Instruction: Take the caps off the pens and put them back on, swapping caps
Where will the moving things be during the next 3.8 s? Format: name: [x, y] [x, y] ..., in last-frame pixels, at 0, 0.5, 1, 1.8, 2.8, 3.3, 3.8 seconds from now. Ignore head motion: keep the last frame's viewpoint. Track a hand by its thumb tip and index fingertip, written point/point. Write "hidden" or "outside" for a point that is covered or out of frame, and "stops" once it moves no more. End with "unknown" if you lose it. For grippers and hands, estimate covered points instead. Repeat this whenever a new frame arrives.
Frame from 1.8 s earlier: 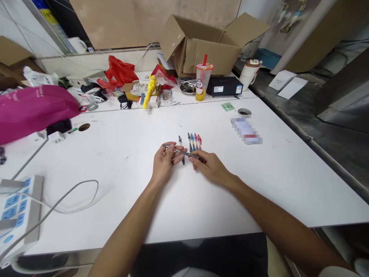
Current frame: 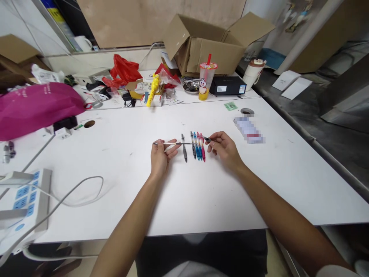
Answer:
black gel pen: [176, 143] [185, 145] [186, 143] [180, 144] [189, 148] stops
left hand: [161, 137]/[164, 142] [169, 137]/[170, 142] [162, 136]/[163, 138] [174, 139]/[171, 141] [182, 143]/[180, 144] stops
right hand: [210, 142]/[210, 140] [200, 148]/[199, 151] [204, 144]/[205, 151] [204, 144]/[198, 148] [198, 153]/[196, 147] [197, 154]/[196, 153] [197, 153]/[198, 156]

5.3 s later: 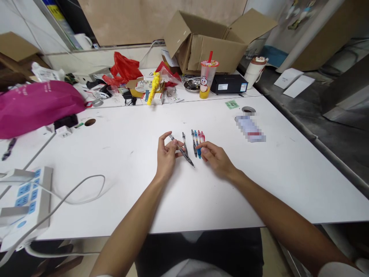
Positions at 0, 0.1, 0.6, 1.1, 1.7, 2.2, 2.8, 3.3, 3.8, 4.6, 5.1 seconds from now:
black gel pen: [182, 151] [182, 151] [184, 151] [191, 142] stops
black gel pen: [185, 144] [185, 144] [185, 144] [183, 141] [177, 141] [186, 149] [187, 150] [186, 149] [186, 146] stops
left hand: [178, 139]/[172, 134] [177, 139]/[172, 134] [182, 141]/[176, 133] [187, 153]/[187, 152] [180, 143]/[178, 140] [182, 139]/[183, 137] [185, 144]/[184, 144] [183, 139]/[181, 143] [185, 142]/[182, 142] [182, 140]/[180, 144] [179, 139]/[185, 144]
right hand: [201, 149]/[196, 150] [196, 159]/[191, 149] [191, 172]/[182, 161] [194, 156]/[188, 150] [189, 161]/[189, 152] [198, 150]/[204, 161] [194, 157]/[202, 171] [194, 154]/[197, 166] [194, 152]/[196, 158] [196, 150]/[197, 147] [199, 152]/[197, 144]

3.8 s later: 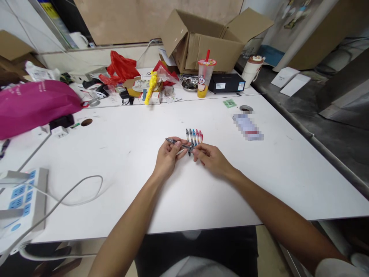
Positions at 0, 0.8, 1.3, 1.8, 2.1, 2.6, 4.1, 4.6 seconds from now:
left hand: [182, 142]/[180, 142] [179, 140]/[178, 143] [177, 139]/[183, 144] [173, 138]/[176, 142] [165, 138]/[168, 141] [171, 135]/[169, 141] stops
right hand: [192, 151]/[194, 158] [194, 150]/[195, 146] [196, 151]/[195, 143] [197, 147]/[197, 142] [210, 136]/[210, 135] [199, 145]/[198, 144] [201, 142]/[195, 148] [201, 143]/[198, 140]

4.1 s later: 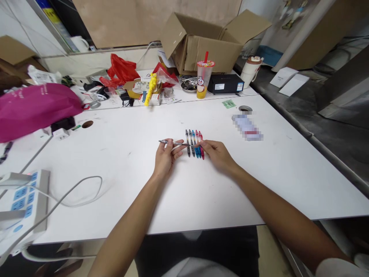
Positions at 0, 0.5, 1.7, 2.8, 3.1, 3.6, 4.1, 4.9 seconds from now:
left hand: [173, 138]/[173, 142] [170, 138]/[171, 142] [181, 141]/[178, 143] [178, 140]/[176, 142] [179, 141]/[177, 141] [180, 142]/[178, 142] [177, 141]/[168, 136] [181, 137]/[180, 135]
right hand: [201, 142]/[195, 148] [200, 143]/[198, 140] [195, 150]/[195, 149] [194, 151]/[194, 151] [193, 151]/[194, 154] [193, 151]/[192, 161] [201, 141]/[196, 149] [204, 150]/[208, 156]

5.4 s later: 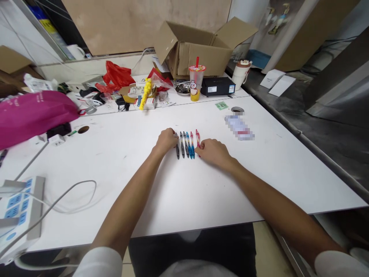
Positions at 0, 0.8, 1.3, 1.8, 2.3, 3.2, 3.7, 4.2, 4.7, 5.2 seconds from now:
pink gel pen: [198, 141] [176, 151] [175, 149] [176, 148] [175, 143] [178, 144] [179, 142] [177, 143] [172, 144] [179, 147]
right hand: [198, 149]/[203, 154] [186, 156]/[190, 164] [189, 149]/[189, 149] [190, 151]/[189, 152] [198, 141]/[197, 140] [192, 148]/[191, 149] [195, 145]/[194, 145] [195, 146]/[194, 146] [196, 144]/[192, 144] [192, 152]/[188, 150]

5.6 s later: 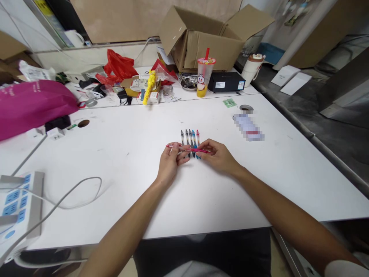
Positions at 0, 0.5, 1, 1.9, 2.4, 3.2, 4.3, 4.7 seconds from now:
pink gel pen: [188, 149] [187, 149] [186, 149] [186, 151] [182, 157] [206, 143] stops
blue pen with pink top: [198, 141] [198, 141] [198, 141] [198, 141] [198, 141] [198, 141] [207, 142] [186, 151]
left hand: [177, 141]/[179, 146] [179, 142]/[179, 145] [177, 142]/[176, 146] [179, 143]/[178, 145] [175, 142]/[169, 138] [176, 142]/[177, 148] [177, 143]/[178, 149] [173, 139]/[177, 140]
right hand: [197, 153]/[196, 150] [198, 149]/[197, 154] [196, 152]/[196, 154] [195, 151]/[196, 164] [197, 151]/[196, 160] [203, 150]/[214, 160] [205, 144]/[199, 140] [201, 153]/[195, 150]

